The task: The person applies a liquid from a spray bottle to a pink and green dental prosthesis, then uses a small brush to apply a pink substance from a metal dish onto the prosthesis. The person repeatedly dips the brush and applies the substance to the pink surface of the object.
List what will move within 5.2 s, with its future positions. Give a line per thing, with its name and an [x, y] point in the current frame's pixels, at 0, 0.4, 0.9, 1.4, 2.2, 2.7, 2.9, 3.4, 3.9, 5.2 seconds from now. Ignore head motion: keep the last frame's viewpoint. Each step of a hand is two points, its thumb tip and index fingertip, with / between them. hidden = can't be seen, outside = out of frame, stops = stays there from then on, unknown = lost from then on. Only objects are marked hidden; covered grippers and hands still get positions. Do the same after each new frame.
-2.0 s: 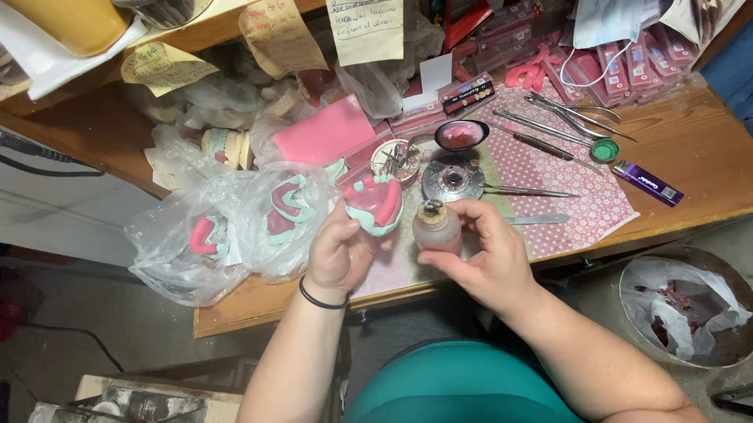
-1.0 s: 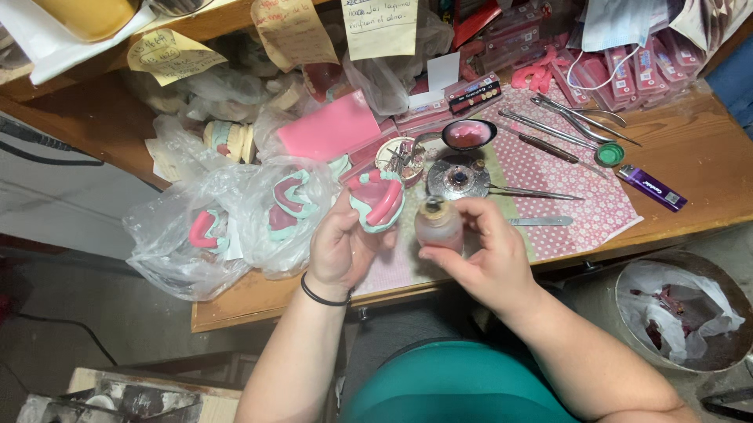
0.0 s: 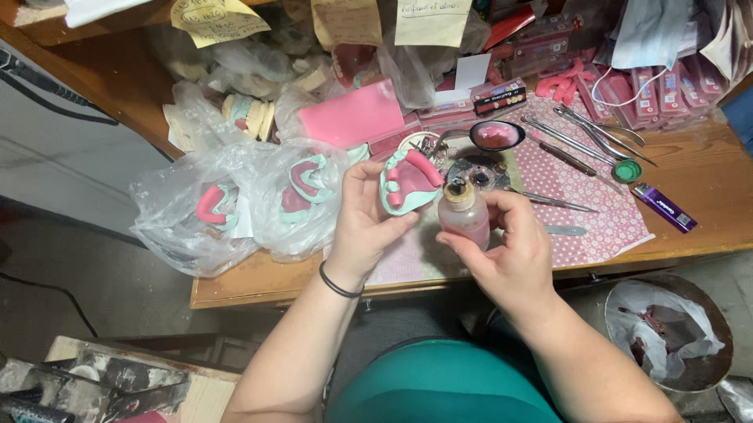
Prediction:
plastic bottle of pink liquid with nozzle: [464, 216] [451, 212] [456, 221] [424, 228] [425, 227] [422, 238] [425, 237] [430, 227] [429, 226] [496, 216]
right hand: [442, 229]/[482, 196] [435, 224]/[471, 194] [441, 235]/[476, 206] [407, 251]/[442, 210] [410, 243]/[442, 207] [404, 260]/[438, 220] [407, 260]/[441, 221] [410, 251]/[446, 209] [409, 250]/[444, 208] [469, 241]/[517, 197]

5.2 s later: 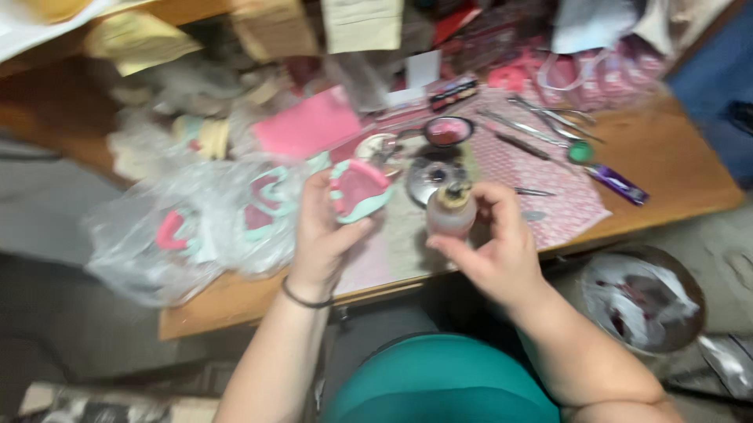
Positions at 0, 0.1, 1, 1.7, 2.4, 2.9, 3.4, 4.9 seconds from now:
green dental cast with pink wax rim: [359, 190] [358, 194] [333, 188] [302, 190] [354, 221] [363, 221] [359, 225] [359, 230]
plastic bottle of pink liquid with nozzle: [451, 214] [509, 188] [624, 170] stops
left hand: [374, 224]/[337, 174] [375, 226]/[337, 176] [327, 224]/[302, 166] [285, 217]/[273, 164] [336, 239]/[364, 211] [358, 249]/[385, 236] [339, 251]/[357, 234] [342, 255]/[358, 242]
right hand: [431, 241]/[471, 192] [483, 210]/[531, 169] [497, 243]/[488, 220] [329, 382]/[295, 328] [404, 206]/[386, 183] [401, 210]/[387, 199] [407, 236]/[372, 234] [409, 229]/[370, 218]

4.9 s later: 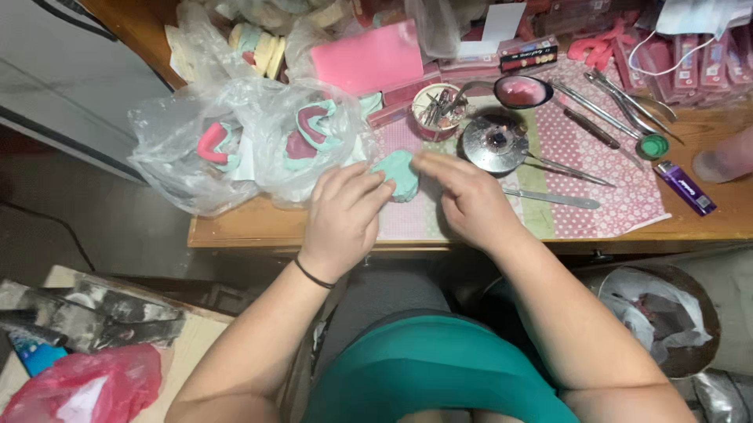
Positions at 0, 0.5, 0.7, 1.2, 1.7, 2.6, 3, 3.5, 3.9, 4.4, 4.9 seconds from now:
left hand: [376, 196]/[396, 186] [384, 191]/[394, 197] [386, 190]/[395, 197] [390, 191]/[395, 196] [388, 197]/[397, 196] [369, 200]/[391, 176] [402, 134]/[388, 139] [404, 136]/[412, 113] [398, 138]/[404, 121] [398, 138]/[406, 125] [396, 134]/[402, 129]
right hand: [449, 185]/[413, 165] [444, 188]/[407, 175] [445, 189]/[409, 177] [438, 190]/[411, 189] [439, 191]/[411, 185] [453, 186]/[451, 130] [447, 179]/[467, 129] [406, 208]/[417, 151] [397, 216]/[407, 156] stops

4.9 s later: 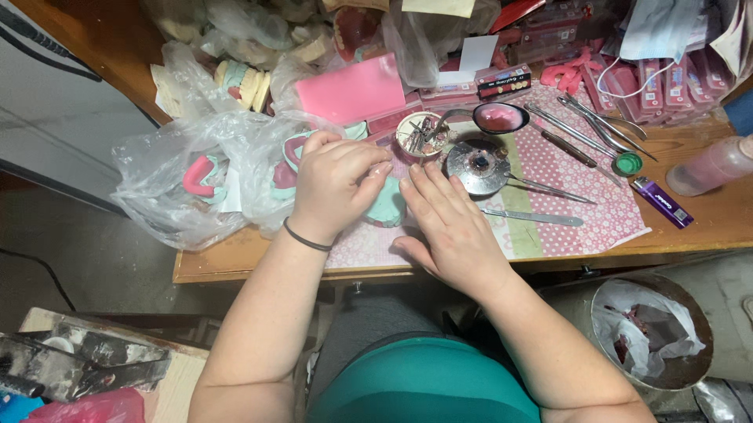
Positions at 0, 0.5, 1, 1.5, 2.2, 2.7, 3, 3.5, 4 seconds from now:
round metal alcohol burner: [478, 167] [478, 167] [478, 167] [478, 167] [482, 165] [493, 162] stops
left hand: [386, 163]/[391, 159] [387, 165]/[391, 158] [387, 164]/[390, 159] [388, 164]/[391, 160] [427, 172]/[446, 81] [435, 164]/[447, 72] [437, 162]/[448, 69] [432, 164]/[437, 78] [426, 219]/[392, 168]
right hand: [392, 245]/[400, 183] [394, 242]/[404, 183] [397, 238]/[408, 184] [400, 234]/[409, 186] [466, 193]/[526, 147] [475, 187]/[522, 147] [483, 186]/[525, 145] [504, 189]/[547, 138] [544, 207]/[534, 203]

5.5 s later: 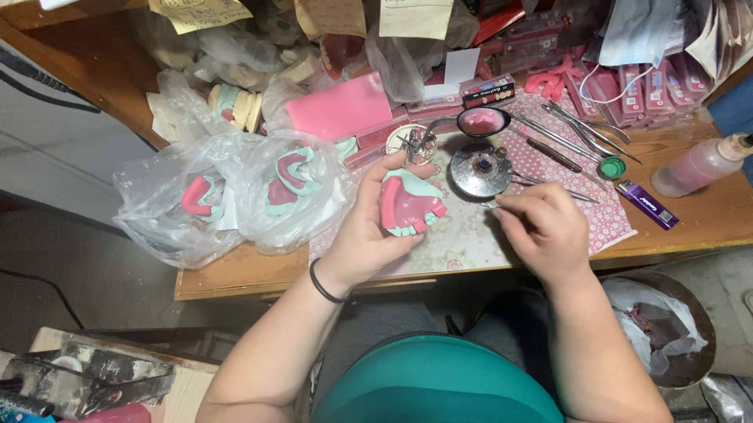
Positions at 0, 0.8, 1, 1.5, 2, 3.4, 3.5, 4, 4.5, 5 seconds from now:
green dental cast with pink wax rim: [411, 203] [376, 221] [380, 222] [372, 217] [372, 218] [421, 234] [423, 228] [402, 192] [441, 156] [423, 165]
thin metal wax applicator tool: [559, 189] [559, 189] [559, 189] [559, 189] [559, 189] [559, 189] [559, 189] [559, 189] [579, 153] [546, 141]
left hand: [421, 238]/[401, 155] [360, 228]/[385, 197] [360, 222]/[386, 200] [354, 234]/[372, 225] [354, 230]/[369, 226] [421, 192]/[442, 201] [416, 189]/[442, 196] [413, 228]/[404, 152] [451, 189]/[439, 104] [440, 196]/[420, 128]
right hand: [498, 210]/[498, 199] [458, 217]/[453, 210] [432, 218]/[424, 215] [425, 219]/[382, 206] [423, 217]/[381, 207] [433, 218]/[439, 199] [436, 212]/[440, 187] [543, 180]/[549, 176] [577, 179]/[553, 168] [535, 159]/[521, 156]

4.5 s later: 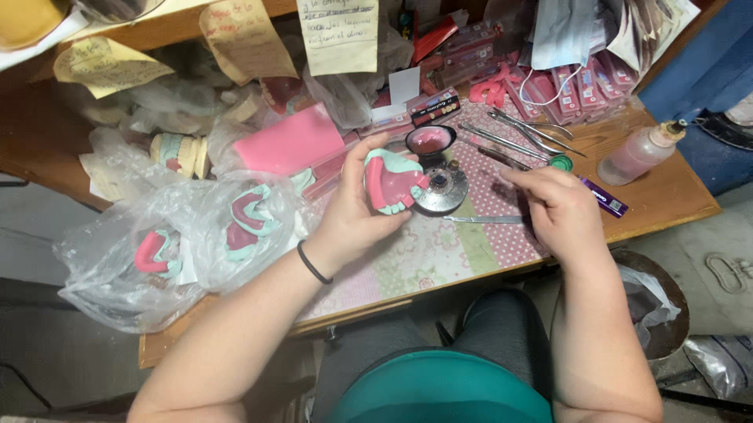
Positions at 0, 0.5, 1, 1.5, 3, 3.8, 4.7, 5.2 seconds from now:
green dental cast with pink wax rim: [393, 182] [376, 193] [381, 200] [384, 199] [386, 202] [385, 202] [385, 199] [382, 197]
thin metal wax applicator tool: [509, 182] [479, 175] [485, 175] [483, 177] [454, 156] [420, 194] [419, 194] [463, 173]
left hand: [407, 215]/[381, 134] [397, 223]/[367, 158] [394, 230]/[375, 169] [394, 227]/[378, 169] [392, 233]/[376, 174] [391, 231]/[378, 173] [386, 228]/[376, 169] [393, 225]/[378, 161]
right hand: [527, 185]/[503, 177] [485, 172]/[472, 169] [491, 175]/[479, 167] [494, 175]/[480, 168] [499, 151]/[490, 149] [477, 193]/[469, 191] [465, 200]/[454, 197] [486, 175]/[476, 176]

